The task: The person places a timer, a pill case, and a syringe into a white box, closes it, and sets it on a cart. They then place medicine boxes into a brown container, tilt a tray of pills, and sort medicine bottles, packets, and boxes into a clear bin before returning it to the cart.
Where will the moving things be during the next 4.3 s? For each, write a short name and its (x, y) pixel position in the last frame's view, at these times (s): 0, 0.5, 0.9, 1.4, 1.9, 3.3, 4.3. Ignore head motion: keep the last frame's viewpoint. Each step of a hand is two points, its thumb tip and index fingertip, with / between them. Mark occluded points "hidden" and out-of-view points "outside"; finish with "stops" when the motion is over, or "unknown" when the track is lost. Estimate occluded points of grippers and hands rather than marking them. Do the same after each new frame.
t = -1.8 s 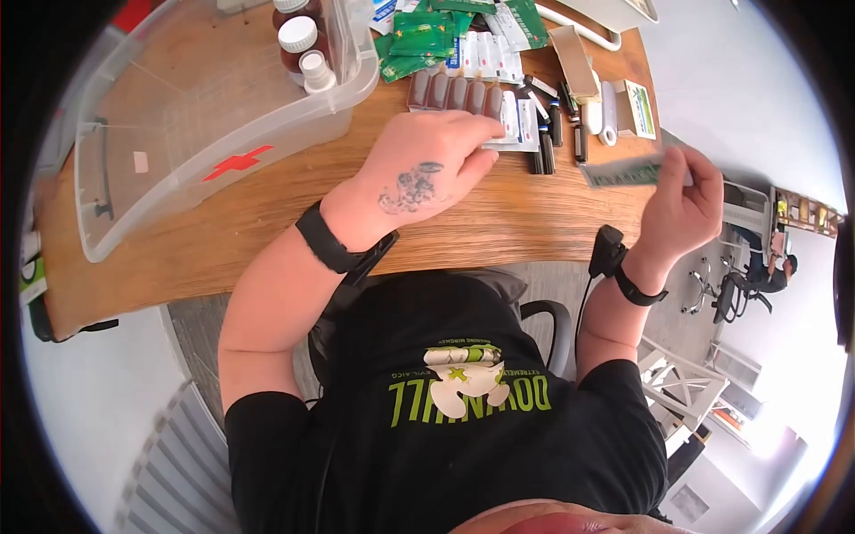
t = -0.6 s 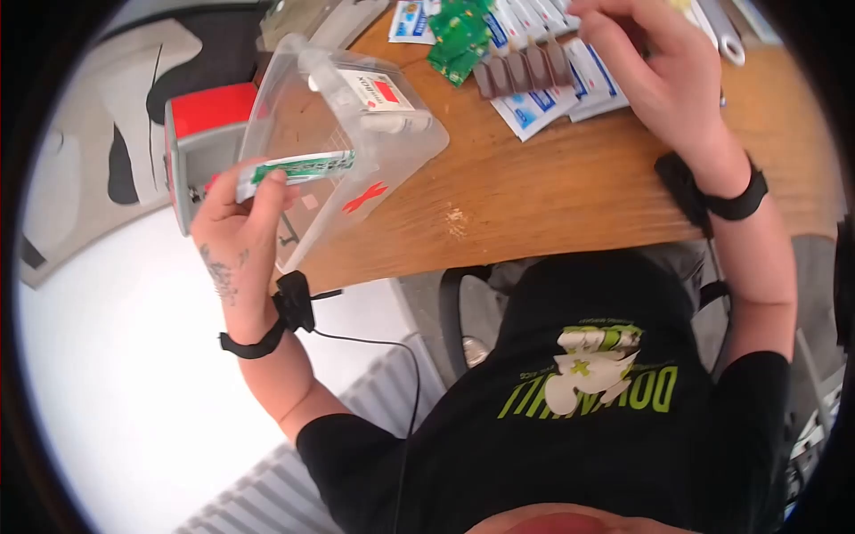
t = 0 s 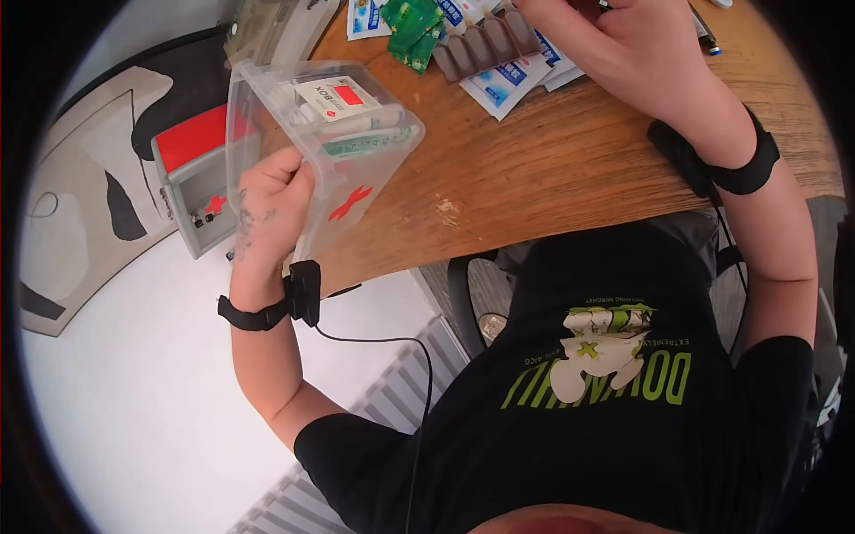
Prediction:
left hand: (317, 161)/(330, 147) (315, 158)/(328, 136) (287, 179)/(280, 137) (492, 205)/(513, 151) (497, 173)/(528, 133) (503, 142)/(531, 104) (550, 155)/(564, 97)

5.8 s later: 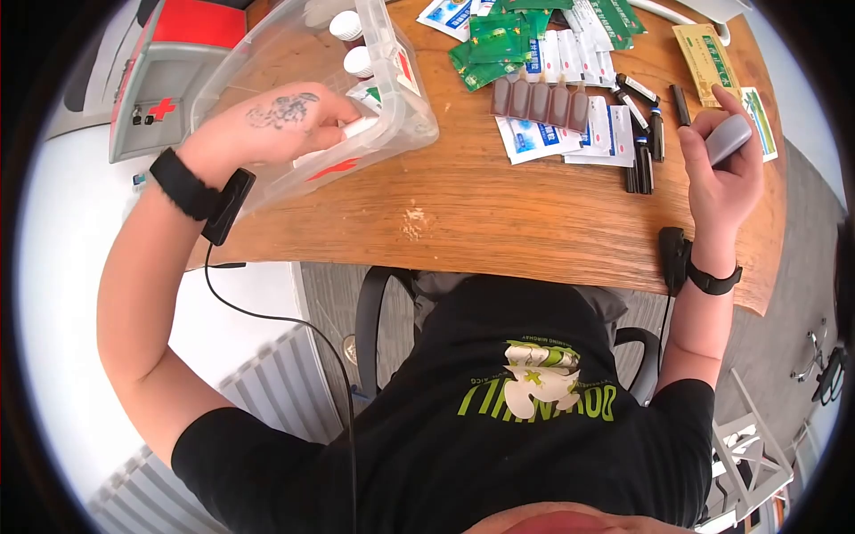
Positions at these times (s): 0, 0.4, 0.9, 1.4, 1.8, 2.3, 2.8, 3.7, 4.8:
green and white ointment tube: (369, 96) (369, 96) (376, 103) (377, 109) (390, 109) stops
white digital thermometer: (359, 127) (353, 142) (346, 159) hidden hidden hidden hidden hidden hidden
gray oblong case: (727, 139) (722, 133) (710, 127) (703, 128) (702, 126) (681, 150) (630, 179) (351, 148) hidden
left hand: (337, 134)/(342, 131) (375, 133)/(377, 129) (374, 140)/(380, 138) (368, 145)/(368, 140) (343, 154)/(348, 144) (459, 367)/(476, 332) (589, 212)/(598, 159) (326, 143)/(344, 136) (304, 152)/(317, 96)
right hand: (679, 124)/(706, 89) (675, 120)/(700, 86) (668, 119)/(688, 83) (661, 123)/(680, 85) (662, 120)/(681, 84) (708, 129)/(686, 103) (701, 164)/(657, 130) (679, 143)/(665, 116) (667, 141)/(662, 117)

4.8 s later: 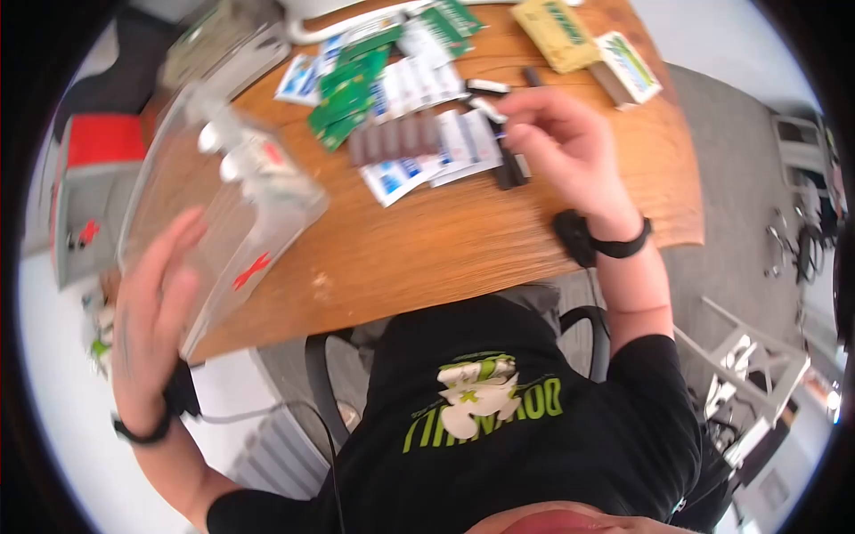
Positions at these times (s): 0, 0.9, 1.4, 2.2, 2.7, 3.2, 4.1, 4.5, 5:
yellow medicine box: (556, 33) (556, 33) (556, 33) (556, 33) (555, 28) (454, 86) (414, 231) (400, 224) (404, 216)
strip of brown plastic vials: (395, 139) (395, 139) (395, 139) (395, 139) (395, 139) (395, 139) (395, 139) (396, 139) (426, 106)
left hand: (190, 272)/(192, 216) (243, 244)/(232, 223) (233, 242)/(218, 224) (229, 242)/(219, 220) (228, 241)/(218, 222) (208, 254)/(180, 232) (381, 261)/(388, 202) (368, 252)/(366, 199) (370, 249)/(368, 192)
right hand: (510, 128)/(498, 108) (579, 82)/(579, 74) (449, 80)/(461, 59) (557, 45)/(567, 47) (580, 47)/(597, 42) (511, 115)/(519, 100) (456, 134)/(466, 116) (419, 139)/(435, 112) (444, 141)/(458, 114)

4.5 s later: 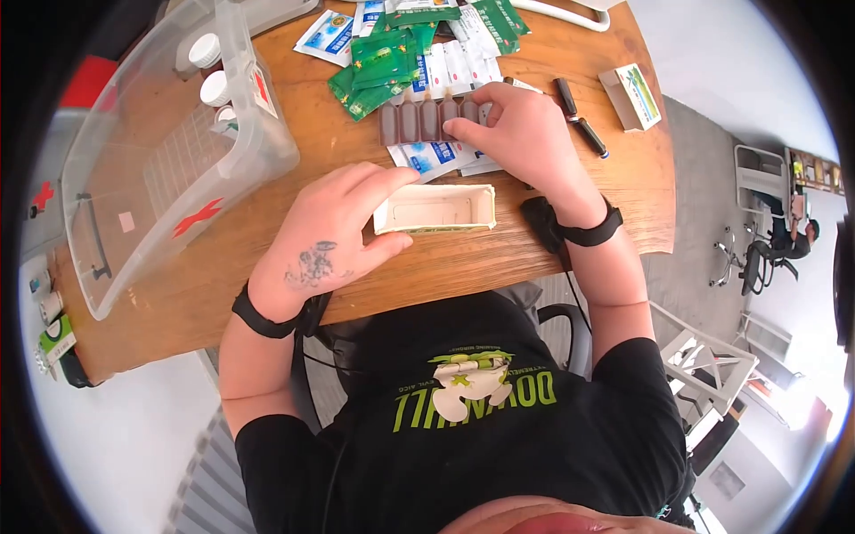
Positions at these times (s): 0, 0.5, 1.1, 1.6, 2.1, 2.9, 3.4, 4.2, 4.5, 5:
strip of brown plastic vials: (430, 120) (497, 96) (449, 175) (450, 173) (439, 179) (435, 179) (437, 189) (428, 204) stops
left hand: (400, 236)/(412, 177) (401, 233)/(409, 170) (409, 235)/(399, 134) (403, 223)/(396, 163) (400, 222)/(400, 149) (404, 220)/(405, 125) (401, 223)/(425, 151) (409, 245)/(424, 159) (406, 245)/(416, 150) (402, 241)/(420, 158)
right hand: (459, 125)/(477, 102) (507, 133)/(525, 111) (490, 201)/(491, 174) (491, 185)/(495, 155) (473, 190)/(489, 158) (470, 181)/(485, 156) (476, 171)/(482, 155) (593, 80)/(585, 70) (583, 79)/(574, 68) (559, 90)/(556, 75)

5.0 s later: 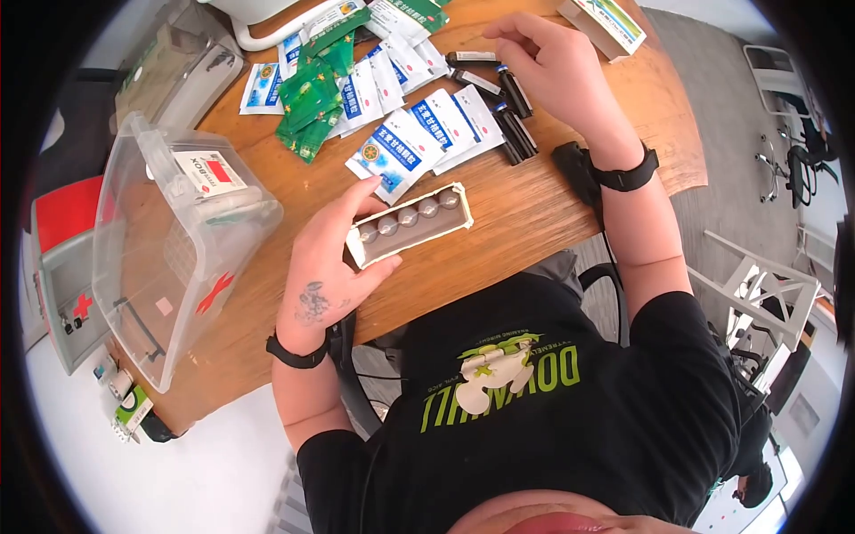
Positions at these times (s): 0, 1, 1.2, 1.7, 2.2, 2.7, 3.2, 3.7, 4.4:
yellow medicine box: (409, 226) (405, 208) (405, 207) (405, 203) (409, 201) (409, 203) (407, 202) (409, 199) (402, 214)
strip of brown plastic vials: (407, 216) (387, 215) (387, 215) (386, 213) (387, 214) (385, 218) (383, 218) (386, 224) (390, 233)
strip of brown plastic vials: hidden hidden hidden hidden (375, 29) (400, 16) (403, 25) (369, 220) (369, 237)
green and white sachet: (335, 24) (335, 24) (335, 24) (344, 23) (381, 53) (422, 92) stops
green and white sachet: (401, 13) (401, 13) (401, 13) (395, 8) (436, 24) (476, 44) stops
left hand: (392, 259)/(376, 179) (376, 253)/(356, 201) (376, 254)/(356, 205) (373, 252)/(354, 200) (374, 251)/(355, 199) (375, 255)/(356, 201) (369, 254)/(353, 197) (370, 254)/(351, 189) (378, 259)/(358, 191)
right hand: (502, 47)/(493, 32) (426, 82)/(423, 43) (394, 113)/(389, 76) (407, 54)/(391, 24) (396, 70)/(378, 37) (413, 16)/outside (409, 21)/outside (401, 207)/(376, 190) (406, 229)/(379, 213)

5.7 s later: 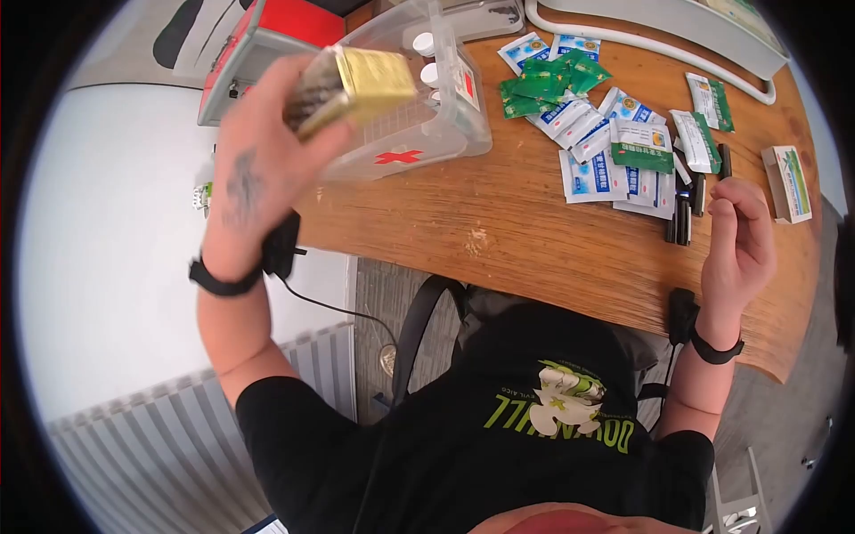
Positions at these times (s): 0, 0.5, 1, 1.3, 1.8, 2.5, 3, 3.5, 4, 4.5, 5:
yellow medicine box: (350, 91) (371, 99) (387, 103) (384, 96) (373, 100) stops
white and green medicine box: (787, 184) (787, 184) (787, 184) (787, 184) (787, 184) (787, 184) (789, 184) (787, 172) (611, 216) (607, 272) (594, 248)
left hand: (346, 119)/(326, 69) (351, 102)/(356, 89) (363, 108)/(364, 103) (361, 106)/(357, 104) (345, 50)/(329, 48) (588, 204)/(603, 188) (591, 199)/(601, 183) (597, 206)/(610, 189) (582, 201)/(602, 159) (563, 232)/(609, 215) (573, 264)/(592, 212)
right hand: (721, 199)/(720, 185) (723, 183)/(720, 173) (718, 180)/(715, 173) (716, 178)/(713, 171) (712, 175)/(710, 168) (718, 170)/(712, 151) (788, 193)/(803, 183) (790, 199)/(807, 185) (637, 254)/(637, 186) (636, 288)/(624, 233) (672, 222)/(666, 195)

